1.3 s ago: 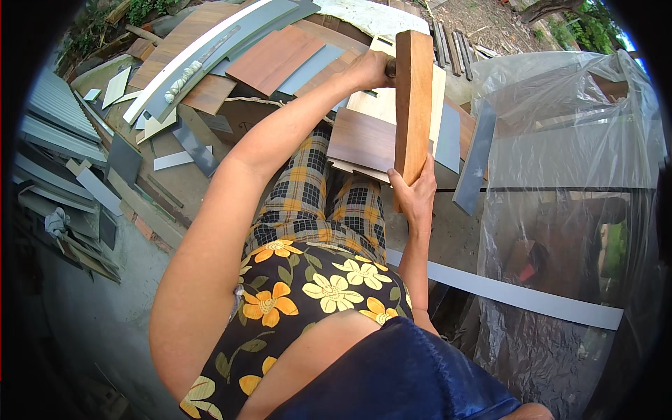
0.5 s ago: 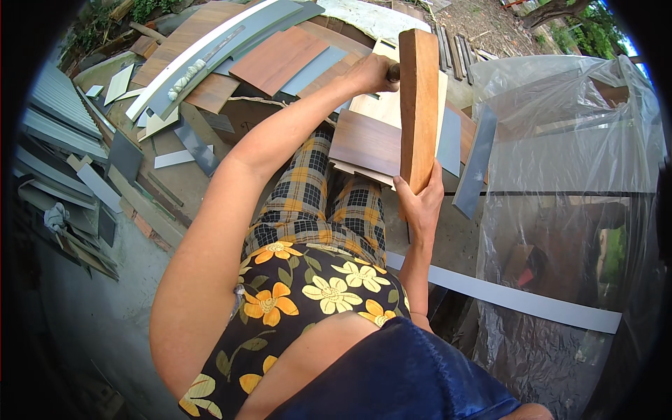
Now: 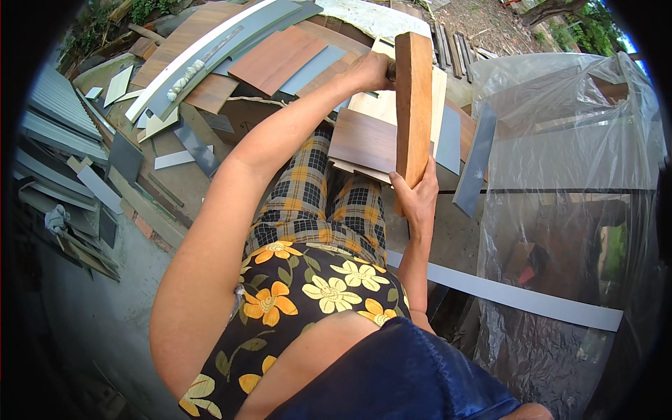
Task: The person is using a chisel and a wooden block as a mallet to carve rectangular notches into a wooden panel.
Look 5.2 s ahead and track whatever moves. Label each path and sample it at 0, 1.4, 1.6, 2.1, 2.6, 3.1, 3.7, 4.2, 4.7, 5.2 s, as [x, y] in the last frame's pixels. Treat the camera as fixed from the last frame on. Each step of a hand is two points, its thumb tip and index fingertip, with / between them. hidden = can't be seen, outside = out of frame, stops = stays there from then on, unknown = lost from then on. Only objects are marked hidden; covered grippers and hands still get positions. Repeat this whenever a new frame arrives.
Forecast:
thick wooden block: [414, 109] [422, 103] [425, 97] [420, 100] [428, 96] [429, 102] [431, 105] [464, 133] [471, 137] [465, 121]
chisel: [392, 69] [399, 65] [399, 61] [398, 62] [404, 63] [406, 64] [407, 60] [436, 74] [443, 91] [442, 94]
left hand: [398, 86]/[391, 76] [407, 81]/[397, 70] [406, 76]/[393, 71] [408, 78]/[397, 67] [410, 82]/[401, 73] [415, 81]/[402, 70] [408, 76]/[398, 66] [445, 86]/[434, 79] [447, 105]/[437, 95] [448, 109]/[439, 97]
right hand: [395, 173]/[418, 155] [402, 167]/[426, 148] [404, 164]/[429, 144] [400, 161]/[425, 144] [406, 159]/[431, 142] [407, 162]/[431, 146] [407, 161]/[431, 147] [432, 179]/[452, 170] [438, 182]/[458, 173] [437, 170]/[457, 159]

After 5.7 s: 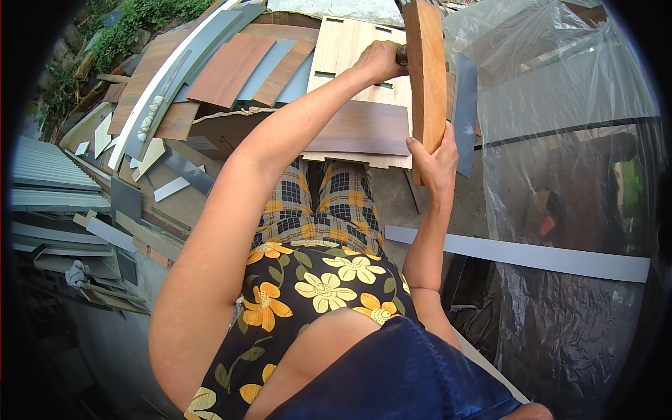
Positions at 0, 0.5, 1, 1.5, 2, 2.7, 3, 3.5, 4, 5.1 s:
left hand: [415, 74]/[399, 63] [411, 67]/[396, 58] [415, 73]/[405, 64] [416, 75]/[405, 64] [413, 69]/[402, 60] [416, 70]/[406, 61] [417, 74]/[407, 64] [417, 73]/[408, 64] [419, 72]/[409, 64] [424, 72]/[414, 68]
right hand: [411, 140]/[435, 122] [410, 138]/[434, 119] [411, 138]/[436, 119] [415, 143]/[437, 126] [413, 147]/[439, 126] [417, 142]/[439, 125] [417, 146]/[441, 129] [418, 146]/[443, 127] [422, 144]/[444, 127] [424, 144]/[450, 125]

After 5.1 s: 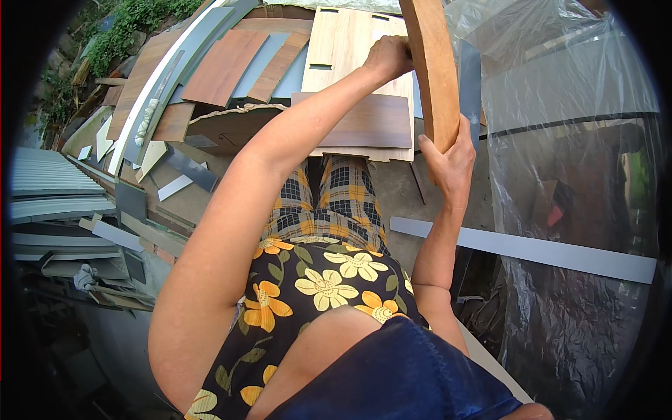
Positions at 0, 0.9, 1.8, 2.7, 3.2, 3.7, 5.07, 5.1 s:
chisel: [408, 51] [406, 51] [404, 49] [411, 64] [407, 61] [408, 53] [396, 64] [395, 64]
left hand: [422, 60]/[413, 57] [420, 65]/[409, 58] [417, 66]/[405, 57] [423, 80]/[417, 68] [418, 78]/[408, 66] [419, 73]/[405, 65] [419, 45]/[410, 44] [418, 46]/[409, 44]

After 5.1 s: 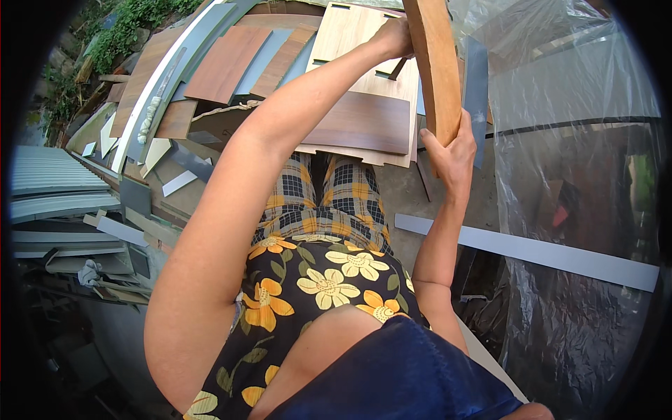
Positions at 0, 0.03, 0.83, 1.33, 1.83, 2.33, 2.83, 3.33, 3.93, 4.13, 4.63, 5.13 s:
thick wooden block: [439, 70] [437, 71] [447, 73] [443, 77] [447, 76] [438, 72] [446, 73] [448, 72] [439, 68] [434, 69] [440, 73] [441, 91]
chisel: [401, 63] [399, 63] [411, 47] [401, 50] [397, 40] [401, 42] [400, 40] [403, 42] [404, 43] [398, 51] [409, 45] [350, 38]
left hand: [424, 44]/[415, 43] [423, 45]/[414, 42] [422, 59]/[411, 53] [427, 41]/[411, 38] [408, 51]/[394, 46] [410, 57]/[401, 46] [412, 49]/[406, 42] [414, 52]/[403, 50] [414, 57]/[405, 47] [418, 60]/[409, 48] [420, 62]/[408, 48] [359, 32]/[353, 31]
right hand: [426, 132]/[450, 109] [425, 133]/[451, 110] [428, 139]/[456, 114] [427, 145]/[454, 121] [427, 147]/[454, 123] [421, 147]/[449, 121] [427, 144]/[454, 120] [428, 139]/[456, 114] [422, 138]/[448, 115] [420, 137]/[445, 114] [422, 137]/[448, 116] [418, 150]/[442, 131]

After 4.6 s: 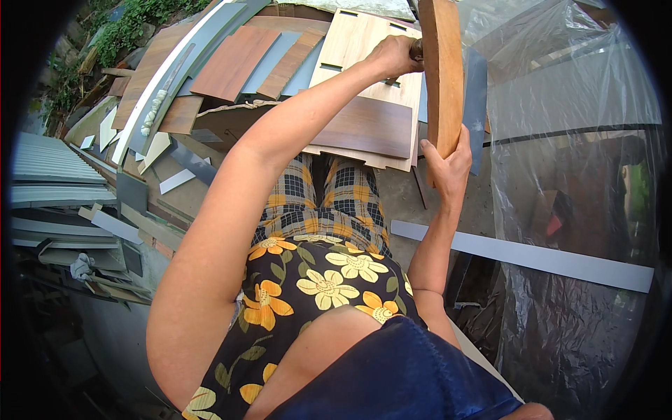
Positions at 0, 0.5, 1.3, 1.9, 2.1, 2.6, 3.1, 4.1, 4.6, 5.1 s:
thick wooden block: [444, 80] [445, 97] [397, 120] [398, 116] [398, 115] [395, 115] [397, 117] [450, 107] stops
chisel: [415, 52] [359, 43] [302, 122] [309, 125] [308, 125] [305, 130] [304, 132] [298, 132] [303, 132] [317, 117]
left hand: [425, 69]/[413, 55] [369, 37]/[362, 37] [273, 112]/[281, 114] [287, 116]/[296, 120] [285, 117]/[294, 120] [283, 125]/[289, 126] [283, 128]/[289, 129] [270, 127]/[281, 127] [275, 128]/[283, 129] [295, 106]/[299, 106]
right hand: [426, 141]/[451, 122] [421, 154]/[444, 136] [387, 172]/[412, 155] [388, 169]/[413, 152] [387, 167]/[413, 150] [386, 169]/[411, 150] [390, 167]/[413, 152] [432, 131]/[455, 133] [406, 136]/[429, 125] [399, 144]/[417, 135]

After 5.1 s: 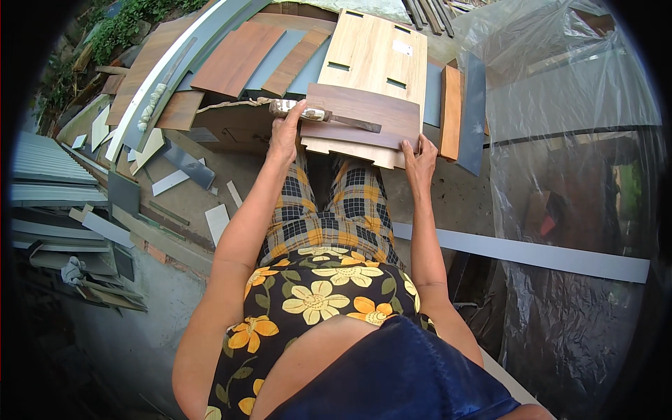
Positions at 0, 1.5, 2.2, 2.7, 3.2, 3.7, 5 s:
chisel: [323, 115] [333, 118] [300, 199] [284, 189] [307, 72] [395, 36] [420, 39]
light wooden panel with slots: [372, 76] [374, 80] [359, 131] [364, 134] [355, 133] stops
dark brown laminate board: [361, 117] [375, 118] [353, 189] [359, 186] [348, 190] [340, 194] [342, 194]
left hand: [302, 103]/[305, 104] [314, 103]/[320, 111] [282, 180]/[288, 180] [275, 165]/[280, 166] [306, 53]/[304, 40] [408, 29]/[397, 20] [432, 48]/[420, 33]
right hand: [403, 144]/[420, 136] [414, 152]/[426, 150] [398, 220]/[399, 223] [403, 218]/[403, 224] [397, 201]/[398, 204] [392, 204]/[392, 204] [432, 142]/[456, 136]

